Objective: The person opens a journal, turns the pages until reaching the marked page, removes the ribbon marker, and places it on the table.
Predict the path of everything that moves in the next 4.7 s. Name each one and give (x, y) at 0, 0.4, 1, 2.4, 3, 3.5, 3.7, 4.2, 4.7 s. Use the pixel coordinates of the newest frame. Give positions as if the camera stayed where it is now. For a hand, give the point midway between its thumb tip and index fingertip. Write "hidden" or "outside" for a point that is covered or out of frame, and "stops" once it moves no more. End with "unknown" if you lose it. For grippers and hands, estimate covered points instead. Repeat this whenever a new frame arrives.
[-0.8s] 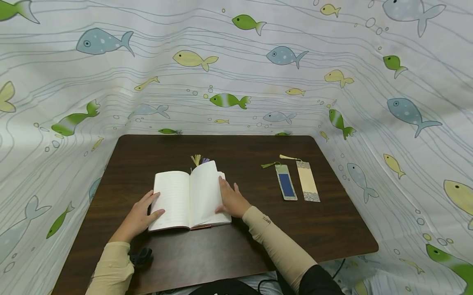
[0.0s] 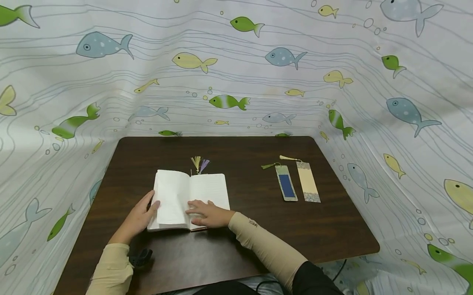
right hand: (183, 217) (206, 209) (212, 207) (178, 214) (211, 208) (212, 206) (214, 202) (211, 198) (193, 195)

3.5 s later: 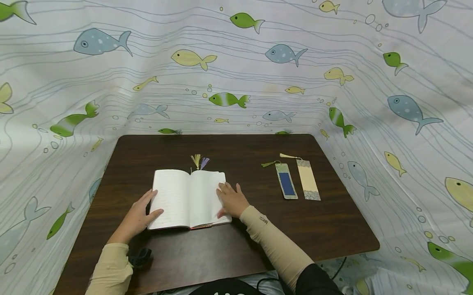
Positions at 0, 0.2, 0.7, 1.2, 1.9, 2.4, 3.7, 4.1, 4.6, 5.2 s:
pale green bookmark with yellow tassel: hidden hidden hidden (199, 197) (199, 199) (199, 199) (266, 189) stops
right hand: (212, 204) (214, 201) (210, 197) (192, 193) (195, 197) (196, 196) (243, 185) (216, 207) (215, 204) (186, 198)

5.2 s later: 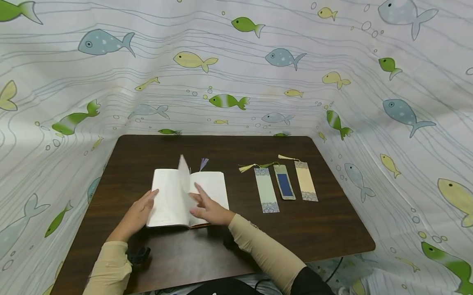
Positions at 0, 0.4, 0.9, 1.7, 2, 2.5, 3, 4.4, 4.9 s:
right hand: (186, 197) (179, 217) (214, 206) (206, 196) (184, 208) (188, 215) (213, 207) (172, 212) (199, 198)

